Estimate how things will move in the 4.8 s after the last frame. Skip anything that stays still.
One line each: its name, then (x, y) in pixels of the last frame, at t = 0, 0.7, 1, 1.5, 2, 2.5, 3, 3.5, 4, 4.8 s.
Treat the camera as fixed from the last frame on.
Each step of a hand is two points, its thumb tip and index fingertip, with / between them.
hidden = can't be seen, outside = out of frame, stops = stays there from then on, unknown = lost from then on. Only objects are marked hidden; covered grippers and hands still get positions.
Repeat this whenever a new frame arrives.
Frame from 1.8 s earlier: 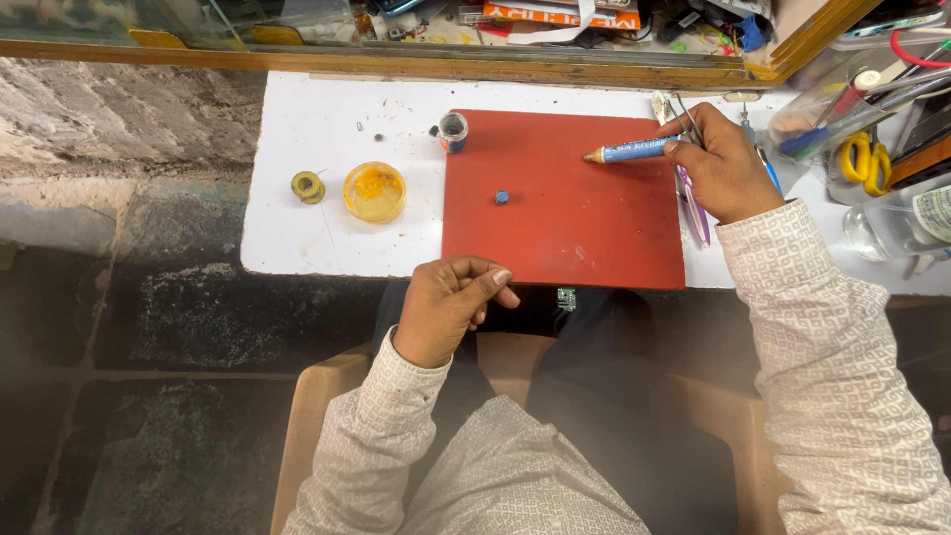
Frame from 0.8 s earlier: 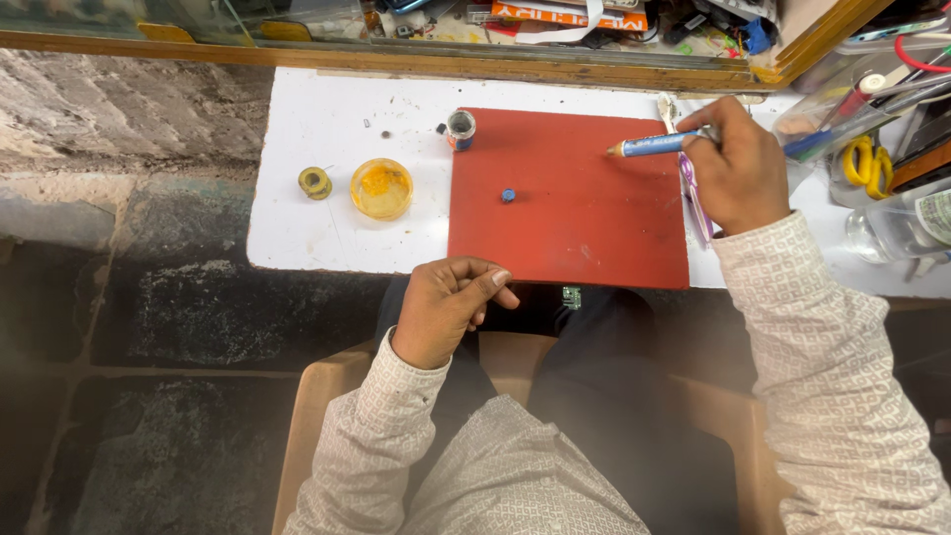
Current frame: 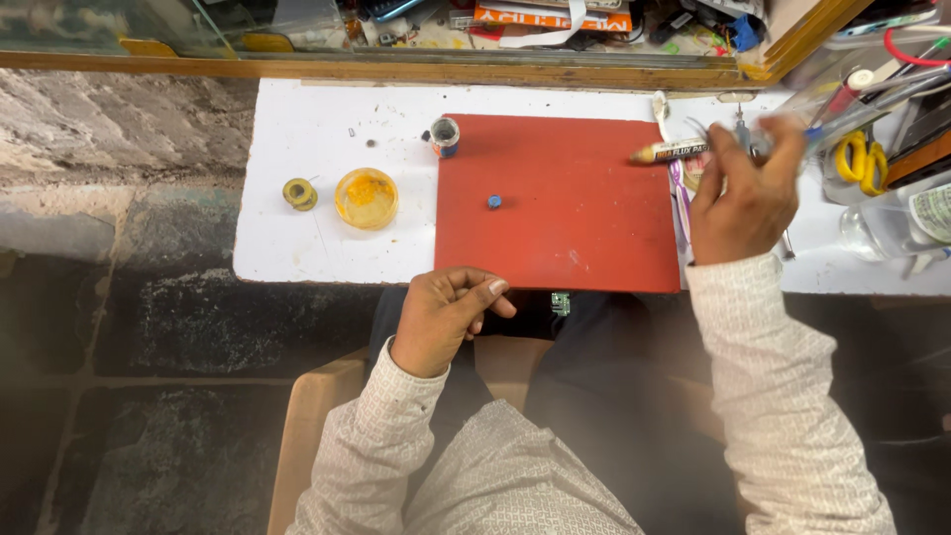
curved metal tweezers: (710, 138) (604, 175) (603, 175) (606, 176) (611, 271) (594, 309) (594, 309) (620, 289) (595, 230) hidden
small open solder paste jar: (444, 137) (444, 137) (444, 137) (444, 137) (444, 137) (444, 137) (444, 137) (444, 137) (443, 130) (510, 221)
left hand: (496, 284)/(504, 291) (504, 285)/(508, 293) (503, 285)/(508, 293) (502, 284)/(508, 291) (506, 301)/(514, 305) (539, 305)/(547, 310) (543, 305)/(549, 311) (495, 298)/(502, 297) (467, 159)/(457, 156) (490, 255)/(507, 226)
right hand: (709, 162)/(705, 134) (608, 178)/(604, 167) (605, 176)/(601, 167) (607, 178)/(603, 167) (624, 281)/(622, 262) (603, 316)/(600, 302) (602, 313)/(600, 303) (630, 298)/(632, 278) (599, 234)/(599, 212) (541, 234)/(537, 227)

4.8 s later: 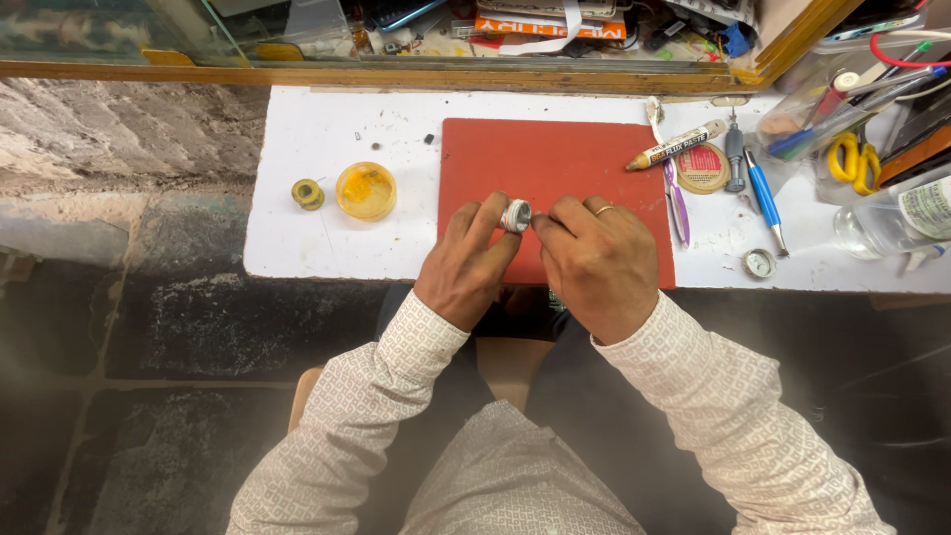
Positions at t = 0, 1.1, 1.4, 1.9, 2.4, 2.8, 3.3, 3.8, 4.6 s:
curved metal tweezers: hidden (582, 244) (576, 249) (568, 256) (597, 298) (599, 298) (541, 232) (540, 247) (601, 301)
small open solder paste jar: (514, 217) (515, 225) (529, 239) (504, 223) (452, 186) (490, 209) (511, 233) (505, 228) (450, 194)
left hand: (495, 250)/(511, 222) (497, 253)/(509, 236) (505, 264)/(516, 250) (502, 253)/(504, 240) (473, 214)/(469, 206) (492, 240)/(496, 224) (495, 251)/(512, 233) (500, 248)/(506, 234) (473, 221)/(470, 212)
right hand: (544, 229)/(540, 222) (589, 249)/(587, 232) (552, 247)/(546, 240) (577, 260)/(568, 249) (606, 303)/(602, 290) (611, 298)/(601, 287) (548, 243)/(538, 226) (549, 247)/(541, 235) (610, 309)/(611, 295)

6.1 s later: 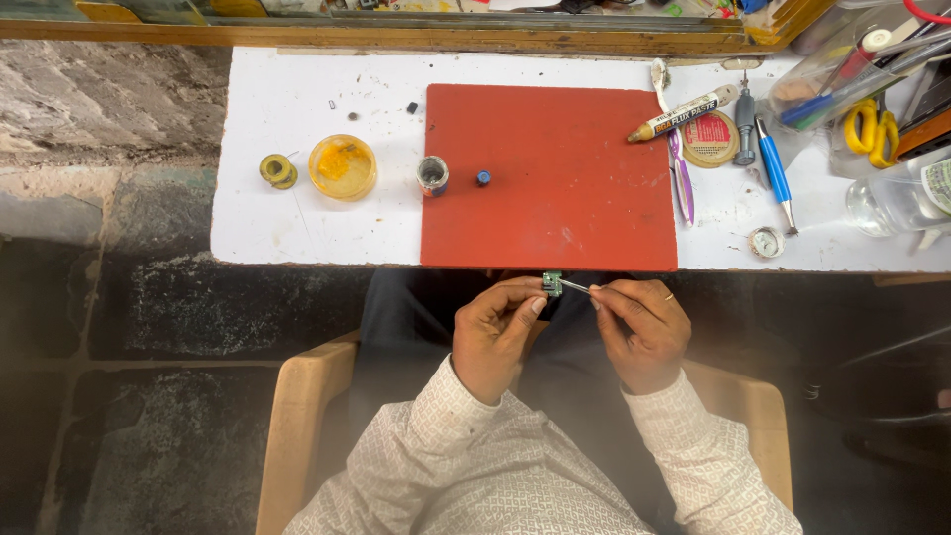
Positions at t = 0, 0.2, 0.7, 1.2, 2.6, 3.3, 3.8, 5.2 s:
curved metal tweezers: (588, 290) (589, 292) (596, 293) (596, 278) (586, 270) (613, 269) (595, 316) (630, 263)
left hand: (537, 302)/(544, 294) (535, 300)/(541, 292) (536, 279)/(543, 278) (530, 250)/(541, 253) (534, 256)/(553, 256) (537, 259)/(548, 259) (540, 271)/(559, 262) (533, 296)/(573, 278)
right hand: (597, 293)/(597, 288) (594, 299)/(594, 292) (600, 307)/(606, 285) (606, 285)/(607, 267) (597, 275)/(598, 261) (616, 276)/(619, 252) (575, 269)/(577, 255) (584, 271)/(580, 269)

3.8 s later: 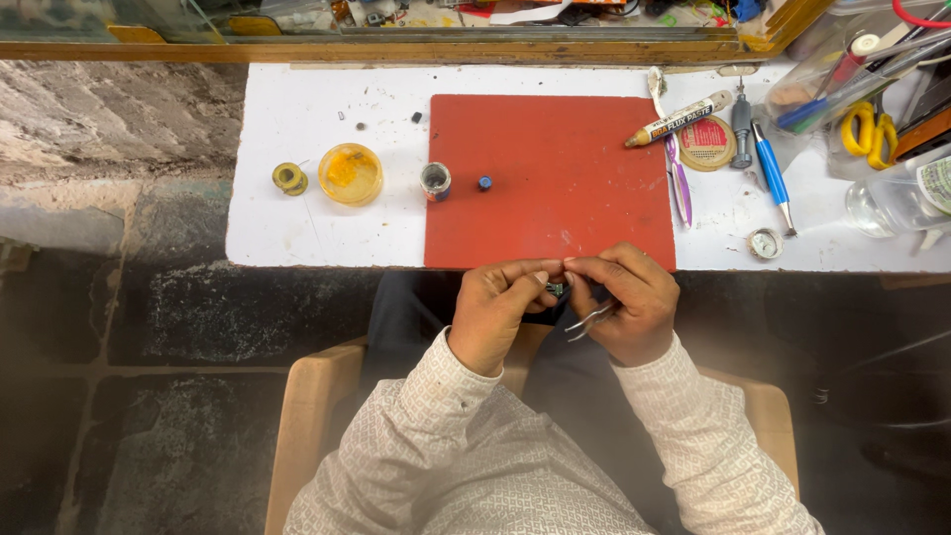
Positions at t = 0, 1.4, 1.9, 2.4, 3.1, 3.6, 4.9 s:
curved metal tweezers: (593, 317) (628, 267) (627, 281) (626, 310) (616, 270) (594, 278) (595, 275)
left hand: (541, 274)/(559, 266) (533, 297)/(572, 281) (528, 295)/(568, 275) (533, 296)/(573, 270) (526, 287)/(560, 263) stops
right hand: (574, 271)/(574, 257) (584, 275)/(580, 273) (585, 277)/(581, 267) (592, 272)/(590, 259) (613, 285)/(616, 258) (594, 289)/(605, 263) (601, 284)/(606, 264)

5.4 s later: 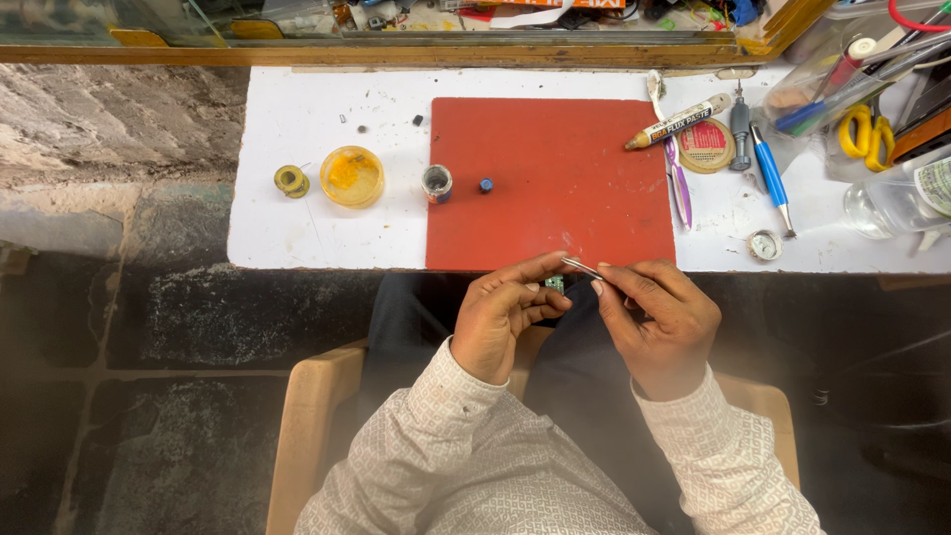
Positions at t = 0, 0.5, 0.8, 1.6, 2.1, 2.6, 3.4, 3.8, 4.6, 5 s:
curved metal tweezers: (594, 273) (596, 273) (605, 281) (590, 302) stops
left hand: (530, 289)/(561, 260) (528, 286)/(559, 259) (514, 288)/(541, 257) (528, 287)/(542, 291) (542, 284)/(552, 290) (544, 283)/(552, 287) (552, 286)/(557, 292) (555, 287)/(557, 291) (550, 280)/(555, 287) (548, 279)/(555, 287)
right hand: (601, 281)/(606, 264) (602, 282)/(609, 263) (604, 294)/(609, 274) (597, 309)/(593, 300) (595, 310)/(591, 299) (593, 309)/(590, 295) stops

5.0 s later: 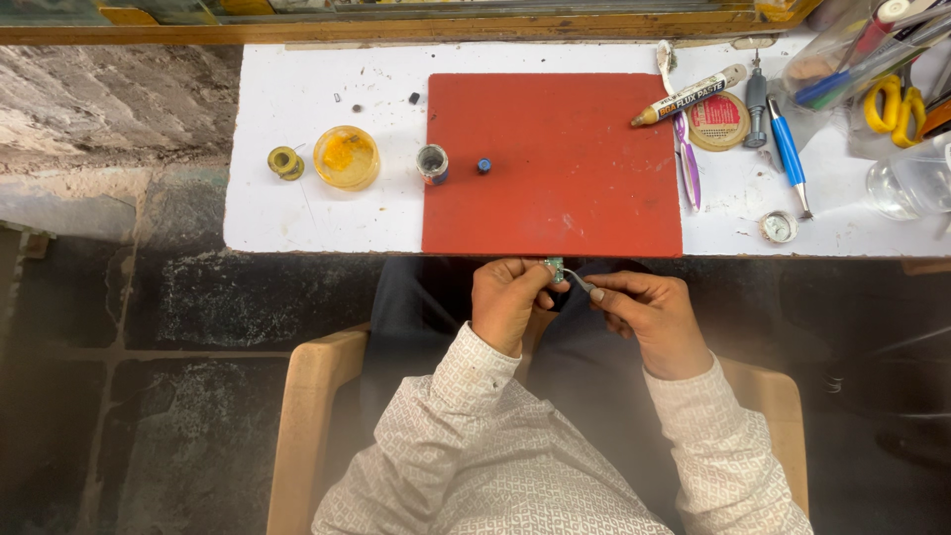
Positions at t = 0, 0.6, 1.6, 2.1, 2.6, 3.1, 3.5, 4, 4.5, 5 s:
curved metal tweezers: (588, 288) (588, 289) (601, 287) (594, 262) (590, 262) (589, 261) (625, 259) (597, 157) (602, 171) (602, 171)
right hand: (597, 294)/(588, 281) (594, 296)/(585, 280) (609, 299)/(604, 282) (575, 279)/(573, 273) (569, 274)/(566, 272) (567, 274)/(562, 271) (616, 282)/(604, 268) (600, 167)/(614, 154) (710, 201)/(693, 175) (691, 257)/(700, 243)

